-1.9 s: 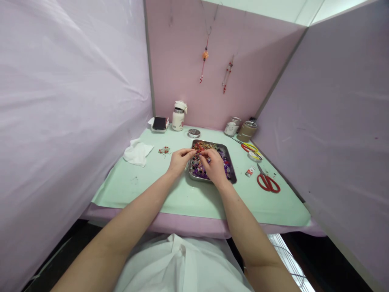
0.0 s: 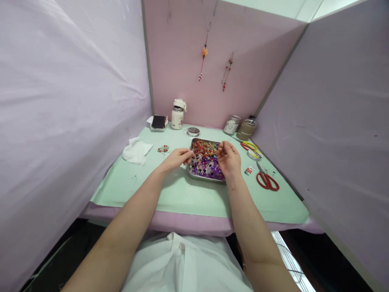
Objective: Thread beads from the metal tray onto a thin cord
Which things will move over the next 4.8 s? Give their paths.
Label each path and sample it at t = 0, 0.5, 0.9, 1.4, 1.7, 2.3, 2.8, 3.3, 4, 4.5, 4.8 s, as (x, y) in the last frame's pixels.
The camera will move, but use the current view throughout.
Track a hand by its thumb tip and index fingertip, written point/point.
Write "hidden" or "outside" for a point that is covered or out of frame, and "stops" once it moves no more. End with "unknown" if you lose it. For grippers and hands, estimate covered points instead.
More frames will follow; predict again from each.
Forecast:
thin cord with small beads: (196, 154) (193, 154) (187, 158) (189, 155) (189, 156) (187, 155) (191, 157) (189, 156) (192, 154) stops
left hand: (195, 152)/(195, 158) (192, 150)/(193, 157) (190, 150)/(191, 154) (193, 152)/(193, 151) (191, 154)/(191, 155) (187, 154)/(185, 156) (190, 152)/(193, 155) (187, 152)/(191, 152) (191, 159)/(191, 153) stops
right hand: (224, 142)/(224, 143) (225, 142)/(225, 143) (200, 144)/(200, 146) (194, 145)/(194, 147) (202, 142)/(202, 143) (224, 137)/(224, 138) (206, 143)/(204, 141) (191, 155)/(192, 156) (195, 154)/(194, 157) stops

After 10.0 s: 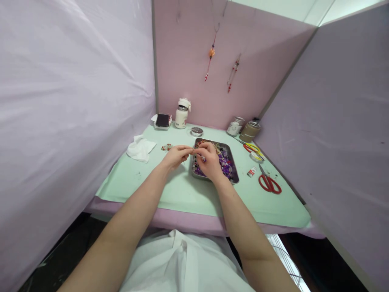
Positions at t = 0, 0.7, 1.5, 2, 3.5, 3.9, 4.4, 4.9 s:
thin cord with small beads: (193, 152) (187, 156) (196, 150) (198, 151) (196, 150) (198, 151) (202, 155) (203, 153)
left hand: (195, 150)/(195, 151) (194, 152)/(194, 154) (196, 150)/(197, 150) (197, 152)/(199, 151) (195, 150)/(197, 149) (197, 153)/(200, 154) (201, 158)/(202, 157) (202, 156)/(203, 156)
right hand: (199, 154)/(193, 153) (188, 160)/(185, 162) (199, 151)/(197, 151) (199, 152)/(198, 153) (196, 152)/(196, 157) (198, 150)/(199, 153) (214, 143)/(215, 144) (207, 147)/(210, 149)

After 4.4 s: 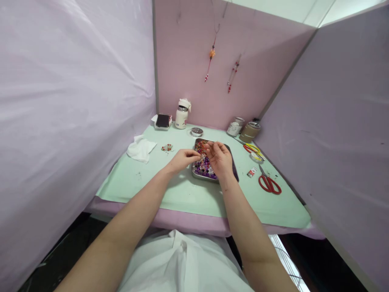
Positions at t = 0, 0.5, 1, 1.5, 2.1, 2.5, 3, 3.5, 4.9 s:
left hand: (201, 158)/(202, 158) (202, 157)/(204, 156) (201, 155)/(201, 154) (199, 153)/(200, 152) (197, 152)/(201, 151) (198, 152)/(201, 150) (196, 150)/(199, 148) (196, 149)/(197, 147) (197, 151)/(197, 151)
right hand: (214, 144)/(215, 144) (207, 148)/(210, 150) (210, 149)/(210, 146) (203, 148)/(201, 149) (199, 153)/(199, 154) (198, 153)/(198, 154) (198, 155)/(197, 157) (199, 154)/(198, 156) (209, 149)/(209, 152)

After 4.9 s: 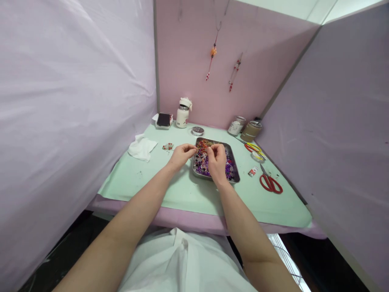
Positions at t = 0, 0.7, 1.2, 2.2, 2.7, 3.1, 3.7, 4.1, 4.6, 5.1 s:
left hand: (197, 150)/(198, 150) (199, 152)/(198, 155) (194, 148)/(193, 151) (200, 152)/(200, 153) (201, 154)/(203, 153) (202, 156)/(204, 155) (200, 153)/(201, 154) (199, 152)/(199, 152) (202, 155)/(204, 155) (199, 152)/(200, 153)
right hand: (210, 148)/(210, 151) (208, 147)/(210, 150) (198, 157)/(198, 158) (202, 152)/(204, 154) (203, 154)/(204, 156) (202, 156)/(203, 155) (203, 151)/(206, 150) (201, 153)/(202, 155) (203, 151)/(203, 154) (205, 151)/(204, 153)

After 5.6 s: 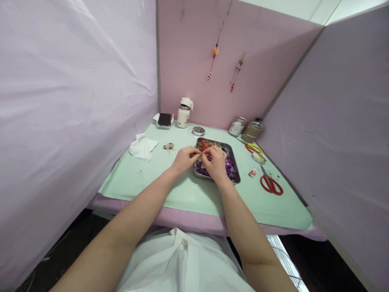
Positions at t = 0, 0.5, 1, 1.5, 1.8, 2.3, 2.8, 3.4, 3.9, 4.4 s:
thin cord with small beads: (201, 153) (201, 152) (194, 156) (193, 158) (192, 156) (197, 150) (200, 152) (201, 151) (202, 153) (206, 155)
left hand: (200, 154)/(203, 155) (200, 153)/(200, 153) (198, 153)/(198, 154) (199, 154)/(198, 156) (197, 151)/(196, 153) (196, 148)/(197, 148) (197, 149)/(199, 148) (199, 151)/(202, 152) (202, 155)/(204, 155) (206, 158)/(206, 158)
right hand: (203, 154)/(203, 155) (204, 153)/(204, 154) (200, 157)/(193, 157) (197, 159)/(194, 160) (195, 161)/(193, 162) (201, 155)/(203, 161) (201, 156)/(204, 161) (202, 152)/(202, 157) (204, 152)/(203, 151) (221, 143)/(223, 145)

